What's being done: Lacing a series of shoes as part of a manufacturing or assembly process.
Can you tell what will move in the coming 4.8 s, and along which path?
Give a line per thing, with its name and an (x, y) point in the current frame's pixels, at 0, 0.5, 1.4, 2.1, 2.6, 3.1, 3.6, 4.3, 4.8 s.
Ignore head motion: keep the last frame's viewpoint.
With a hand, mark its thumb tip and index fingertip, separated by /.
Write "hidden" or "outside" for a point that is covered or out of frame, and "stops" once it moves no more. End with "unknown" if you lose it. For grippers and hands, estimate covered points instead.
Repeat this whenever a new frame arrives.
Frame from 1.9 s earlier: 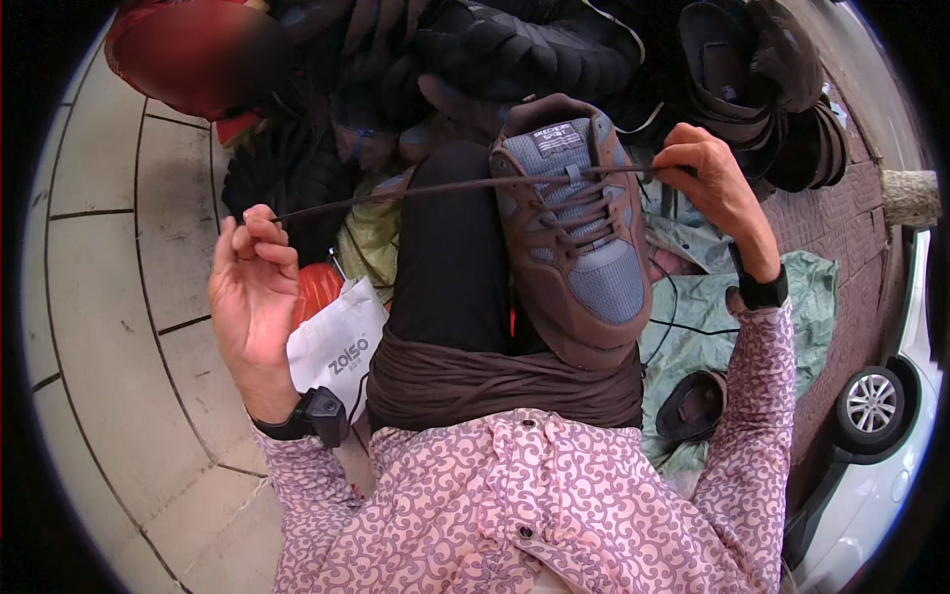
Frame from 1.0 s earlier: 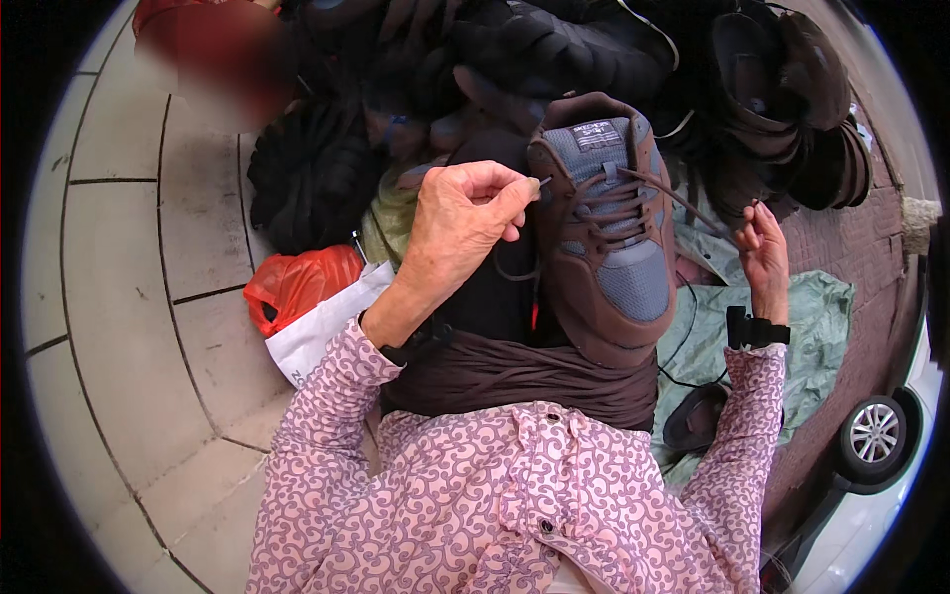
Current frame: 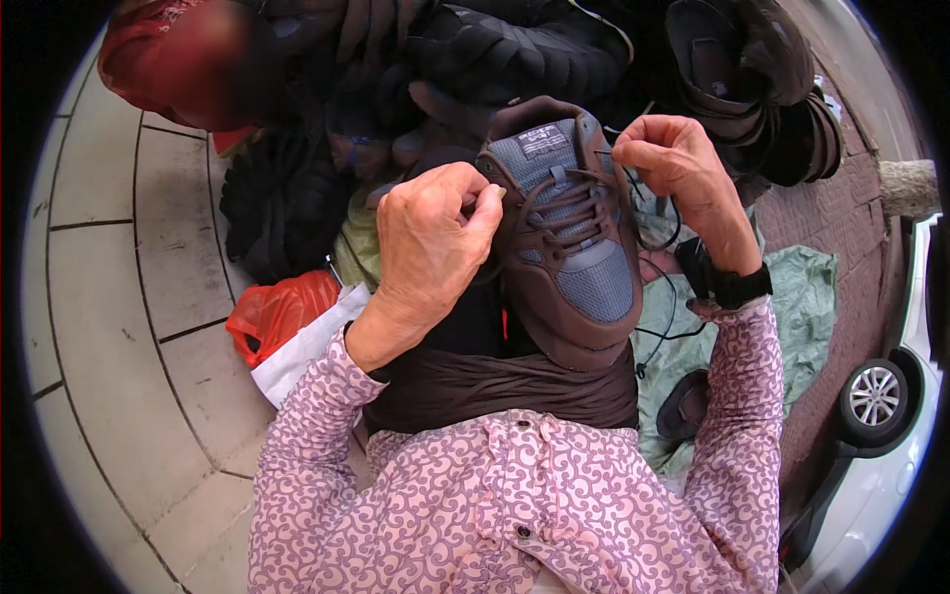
brown shoelace: (567, 208) (569, 205) (583, 195) (570, 199) (585, 208) (573, 220) (576, 220) (576, 221) (566, 212)
left hand: (490, 188)/(479, 193) (490, 191)/(481, 195) (544, 204)/(525, 178) (505, 203)/(504, 194) (549, 151)/(560, 143) (568, 163)/(570, 145) (573, 167)/(574, 145) (574, 160)/(569, 148) (555, 136)/(544, 128)
right hand: (614, 148)/(616, 154) (603, 140)/(603, 125) (622, 70)/(628, 68) (681, 46)/(664, 45) (652, 82)/(645, 82) (600, 159)/(600, 156) (620, 167)/(616, 154) (606, 164)/(616, 145) (607, 175)/(610, 166)

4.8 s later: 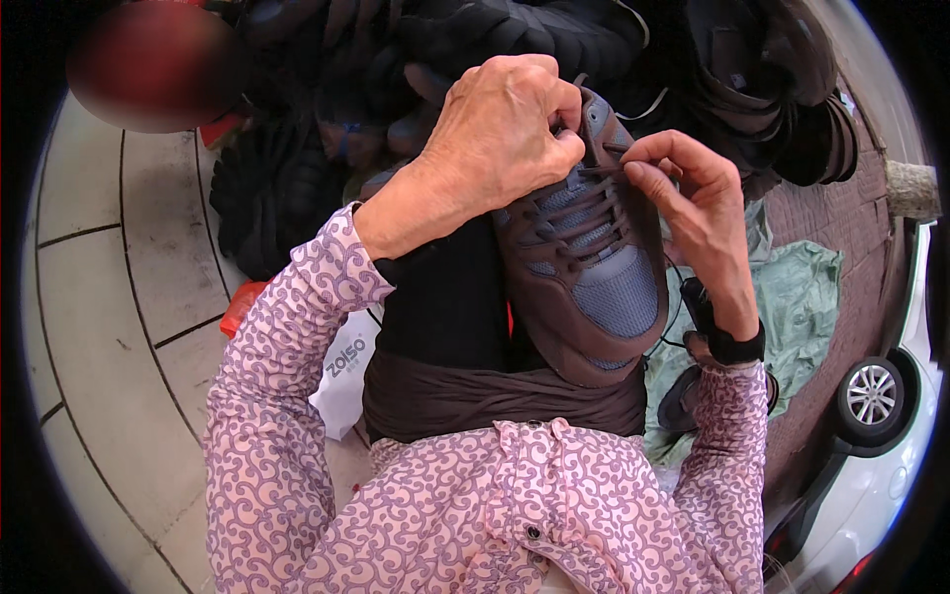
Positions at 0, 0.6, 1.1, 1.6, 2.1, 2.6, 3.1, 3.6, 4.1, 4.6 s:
brown and blue shoe upper: (585, 232) (594, 228) (590, 221) (596, 216) (583, 211) (571, 228) (581, 243) stops
brown shoelace: (579, 212) (586, 205) (578, 189) (577, 184) (558, 174) (492, 75) (548, 192) (602, 129) (658, 40) (656, 74)
left hand: (568, 129)/(556, 119) (525, 120)/(514, 115) (316, 177)/(316, 172) (255, 235)/(254, 231) (214, 203)/(211, 199) (189, 38)/(216, 10) (178, 147)/(238, 86) (573, 27)/(598, 19) (650, 47)/(660, 55) (651, 113)/(638, 67)
right hand: (625, 173)/(628, 163) (644, 158)/(637, 136) (644, 148)/(626, 126) (640, 132)/(612, 101) (611, 133)/(593, 119) (556, 116)/(539, 109) (650, 110)/(618, 83) (677, 51)/(653, 17) (664, 47)/(650, 25) (702, 35)/(700, 46)

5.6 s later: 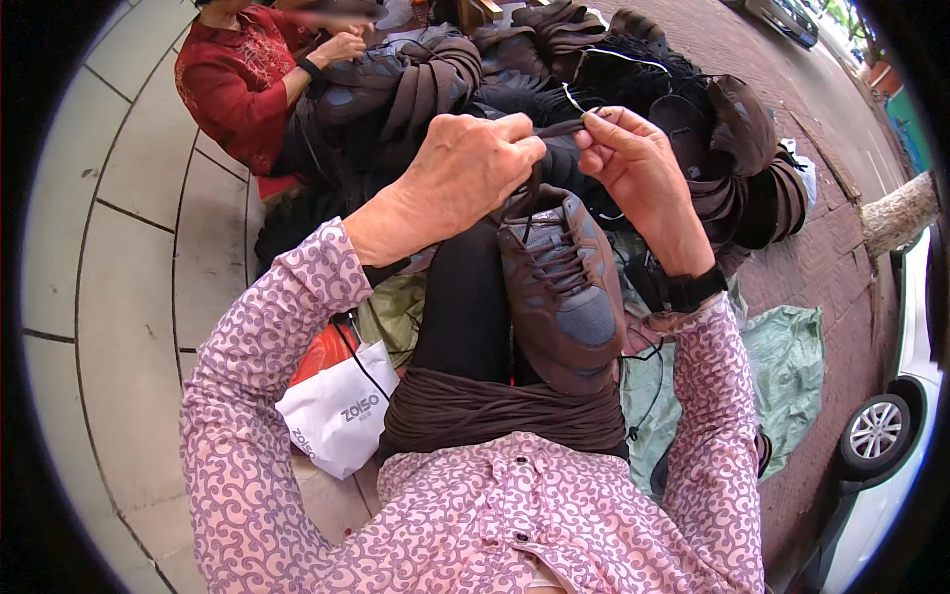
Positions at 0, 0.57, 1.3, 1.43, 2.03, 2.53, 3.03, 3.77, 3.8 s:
brown shoelace: (549, 137) (535, 205) (526, 201) (521, 202) (530, 174) (522, 210) (519, 220) stops
left hand: (516, 165)/(523, 157) (516, 211)/(513, 223) (506, 241)/(508, 234) (493, 265)/(495, 244) (510, 253)/(511, 242) (503, 207)/(513, 228) (479, 224)/(507, 217) (487, 248)/(522, 224) (488, 252)/(521, 227)
right hand: (591, 115)/(588, 119) (548, 199)/(547, 200) (545, 193)/(545, 190) (546, 177)/(545, 179) (553, 149)/(552, 152) (539, 210)/(539, 210) (533, 230)/(532, 227) (531, 244)/(538, 233) (530, 246)/(537, 236)

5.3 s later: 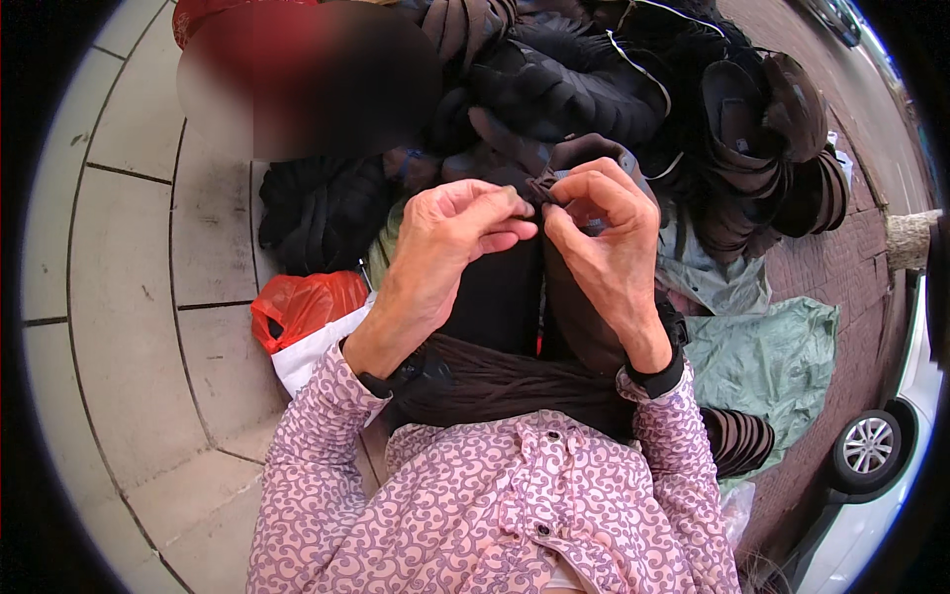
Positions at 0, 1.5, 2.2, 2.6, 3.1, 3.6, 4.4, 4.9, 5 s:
brown shoelace: (540, 192) (572, 184) (564, 189) (575, 195) (576, 195) (583, 192) (599, 190) (621, 185) (610, 181)
left hand: (506, 193)/(519, 195) (571, 230)/(578, 221) (552, 159)/(550, 134) (552, 201)/(567, 184) (559, 194)/(572, 205) (563, 194)/(586, 193) (581, 201)/(597, 197) (550, 174)/(558, 162) (565, 175)/(566, 167)
right hand: (555, 208)/(561, 198) (581, 196)/(578, 186) (576, 209)/(574, 203) (577, 208)/(577, 199) (580, 207)/(579, 192) (598, 216)/(605, 201) (616, 203)/(617, 197) (673, 156)/(666, 149) (679, 170)/(670, 158)

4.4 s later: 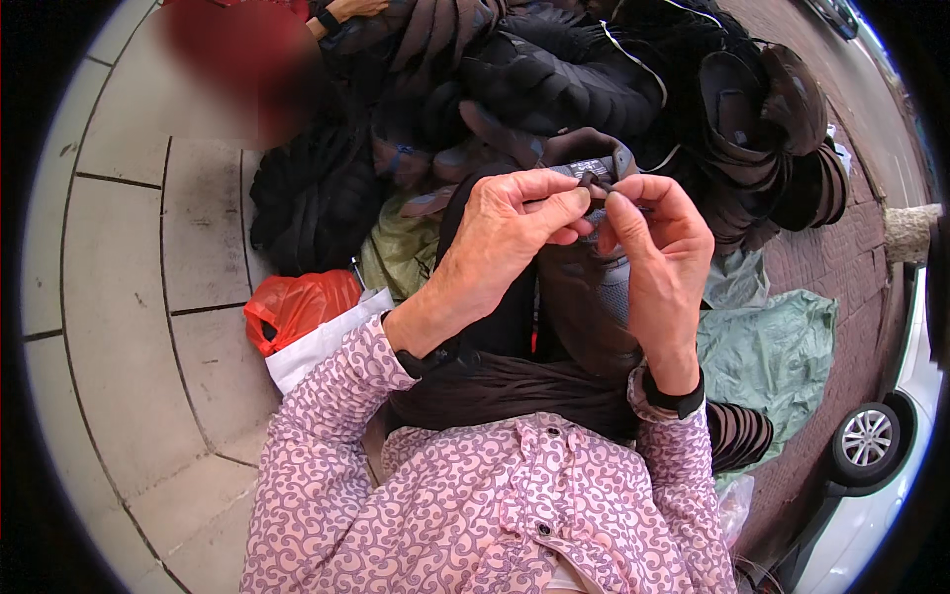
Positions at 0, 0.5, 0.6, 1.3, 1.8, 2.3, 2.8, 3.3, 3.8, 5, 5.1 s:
brown and blue shoe upper: (591, 258) (591, 258) (591, 258) (592, 159) (656, 308) (598, 350) (622, 275) (596, 322) hidden hidden hidden
brown shoelace: (594, 184) (616, 179) (604, 175) (526, 109) (527, 273) (490, 496) (573, 262) hidden hidden hidden hidden
brown and blue shoe upper: hidden hidden hidden (594, 283) (652, 234) (588, 190) (763, 149) (609, 207) (605, 268) (609, 270) (602, 264)
left hand: (575, 196)/(591, 191) (543, 168)/(551, 156) (559, 169)/(560, 160) (493, 93)/(499, 95) (513, 268)/(537, 242) (473, 380)/(500, 349) (557, 180)/(568, 173) (567, 156)/(583, 166) (598, 227)/(610, 181) (586, 225)/(606, 177) (577, 214)/(595, 170)
right hand: (611, 197)/(612, 191) (669, 150)/(662, 142) (675, 163)/(666, 151) (653, 261)/(649, 236) (633, 177)/(627, 164) (602, 155)/(596, 145) (758, 178)/(752, 167) (651, 132)/(641, 129) (636, 166)/(625, 153) (649, 160)/(613, 162) (638, 152)/(606, 156)

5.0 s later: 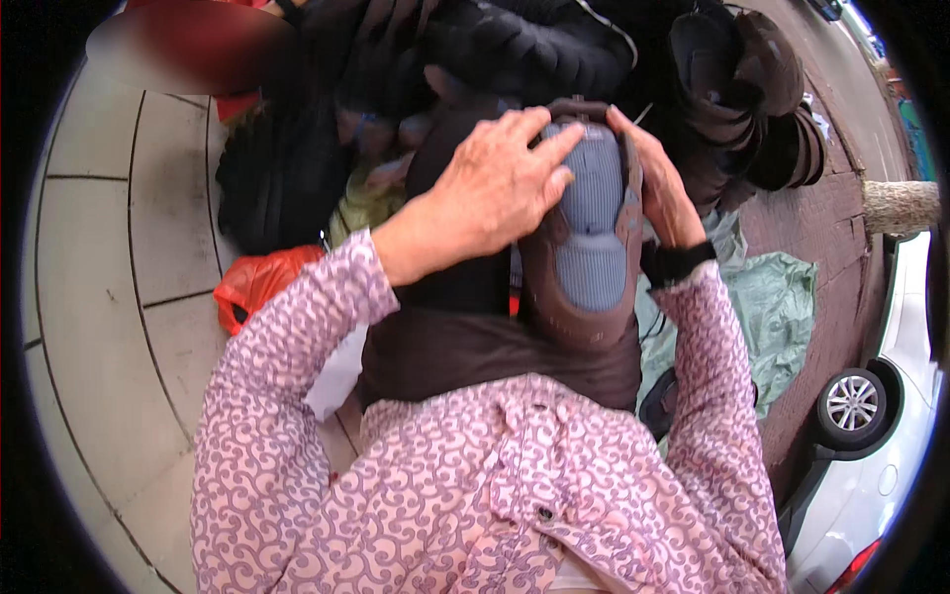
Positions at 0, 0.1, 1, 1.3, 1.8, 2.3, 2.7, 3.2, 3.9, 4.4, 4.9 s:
brown shoelace: hidden hidden (491, 309) (539, 282) (626, 233) (545, 260) (580, 235) (584, 239) (582, 238) (578, 238) (586, 214)
left hand: (559, 175)/(577, 128) (549, 165)/(566, 121) (457, 316)/(473, 290) (435, 278)/(439, 278) (346, 225)/(342, 225) (386, 242)/(397, 215) (547, 228)/(559, 199) (559, 239)/(569, 203) (561, 239)/(564, 207) (557, 237)/(561, 212) (561, 233)/(568, 210)
right hand: (621, 114)/(584, 116) (609, 107)/(578, 113) (528, 323)/(519, 311) (663, 298)/(640, 283) (878, 330)/(886, 292) (704, 260)/(695, 244) (618, 229)/(614, 216) (609, 228)/(611, 216) (597, 221)/(592, 214) (590, 226)/(585, 219) (600, 221)/(597, 210)

